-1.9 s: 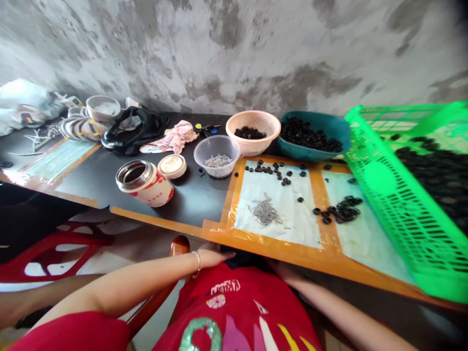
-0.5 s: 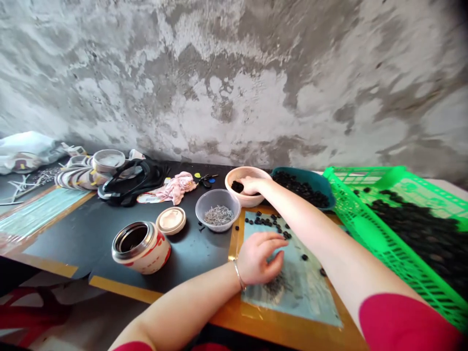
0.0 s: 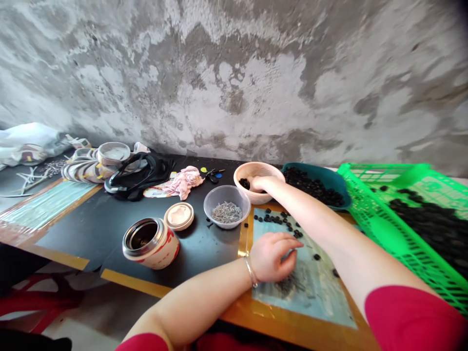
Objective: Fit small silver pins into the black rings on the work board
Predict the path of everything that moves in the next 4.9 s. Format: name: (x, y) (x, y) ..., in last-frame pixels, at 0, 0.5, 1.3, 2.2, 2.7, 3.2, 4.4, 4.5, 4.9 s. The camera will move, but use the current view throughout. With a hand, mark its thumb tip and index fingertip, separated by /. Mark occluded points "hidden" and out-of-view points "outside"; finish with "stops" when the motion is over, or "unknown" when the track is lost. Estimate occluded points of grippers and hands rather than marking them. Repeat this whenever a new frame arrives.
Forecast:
handful of small black rings: hidden (253, 183) (262, 170) (263, 222) (263, 222) (269, 226) (276, 224) stops
handful of black round caps: hidden hidden hidden hidden hidden hidden (302, 182) (305, 182) (349, 178)
left hand: (295, 254)/(305, 247) (276, 232)/(283, 224) (273, 228)/(267, 211) unknown

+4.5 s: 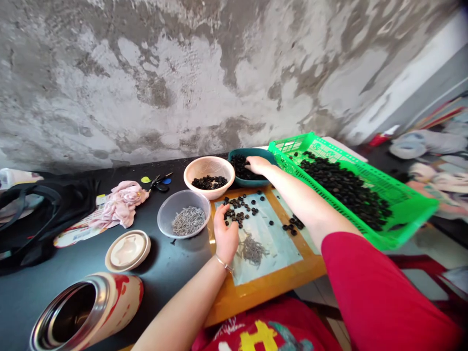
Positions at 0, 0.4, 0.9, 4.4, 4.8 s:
handful of black round caps: (249, 165) (277, 156) (283, 214) (301, 218) (301, 218)
right hand: (244, 166)/(246, 163) (267, 159)/(266, 157) (277, 212)/(276, 210) unknown

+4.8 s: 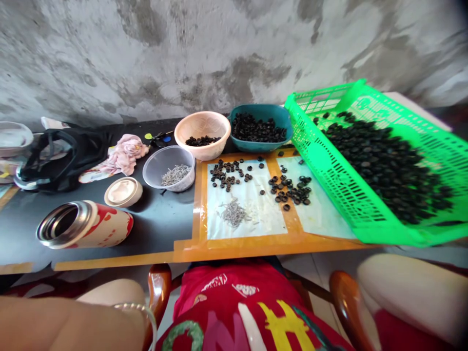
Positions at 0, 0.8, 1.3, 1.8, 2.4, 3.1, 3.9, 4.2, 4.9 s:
small black ring: hidden hidden (227, 184) (230, 189) (234, 189) (240, 195) (239, 189) stops
black round cap: hidden hidden hidden hidden hidden hidden (272, 180) (256, 181) (245, 186)

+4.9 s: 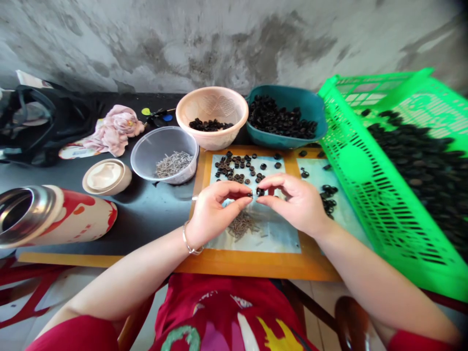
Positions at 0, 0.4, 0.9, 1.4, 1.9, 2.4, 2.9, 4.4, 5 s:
small black ring: (249, 195) (251, 196) (254, 200) (254, 201) (252, 200) (254, 208) (254, 207) (258, 201) (258, 206)
black round cap: (260, 192) (260, 196) (260, 201) (259, 202) (256, 202) (256, 210) (257, 208) (261, 202) (260, 207)
left hand: (250, 199)/(250, 191) (250, 199)/(252, 192) (253, 202)/(254, 197) (254, 204)/(255, 198) (253, 203)/(251, 198) (255, 206)/(254, 203) (255, 201)/(253, 206) (256, 206)/(258, 212) (258, 207)/(261, 216)
right hand: (257, 197)/(260, 188) (257, 203)/(260, 195) (257, 207)/(256, 199) (255, 210)/(256, 200) (255, 209)/(255, 197) (252, 217)/(244, 195) (251, 215)/(247, 200) (256, 209)/(253, 195) (254, 212)/(252, 200)

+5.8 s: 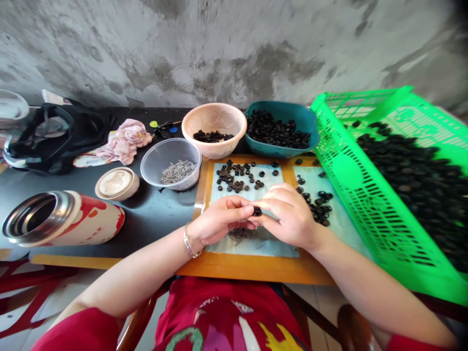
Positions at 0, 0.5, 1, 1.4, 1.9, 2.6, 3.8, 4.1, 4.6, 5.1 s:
left hand: (255, 209)/(256, 214) (254, 209)/(258, 211) (254, 211)/(258, 214) (255, 211)/(258, 214) (254, 210)/(257, 213) (251, 203)/(257, 203) (228, 198)/(233, 197) (231, 198)/(235, 195) (229, 192)/(232, 187) (237, 195)/(238, 191)
right hand: (253, 214)/(253, 207) (251, 214)/(246, 202) (251, 217)/(248, 205) (252, 213)/(246, 203) (253, 214)/(249, 204) (258, 213)/(254, 210) (241, 202)/(243, 203) (244, 203)/(246, 203) (233, 208)/(232, 209) (238, 209)/(240, 210)

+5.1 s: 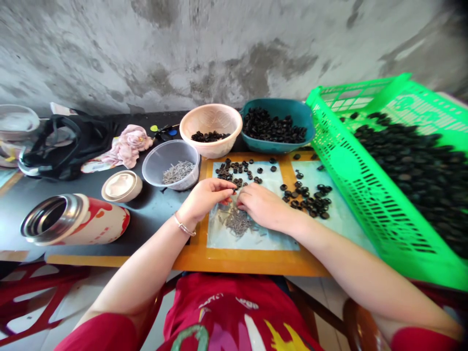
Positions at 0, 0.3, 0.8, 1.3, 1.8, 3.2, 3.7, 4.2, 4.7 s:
small black ring: (235, 190) (235, 191) (235, 191) (244, 196) stops
left hand: (234, 192)/(236, 187) (236, 193)/(237, 187) (235, 190)/(236, 186) (244, 196)/(245, 197) (245, 196)/(244, 195) (245, 196)/(240, 190) (247, 200)/(242, 192) stops
right hand: (238, 205)/(239, 207) (236, 207)/(239, 210) (243, 198)/(241, 200) (243, 191)/(248, 193) (241, 195)/(247, 198) (253, 198)/(250, 188) (253, 200)/(250, 193) stops

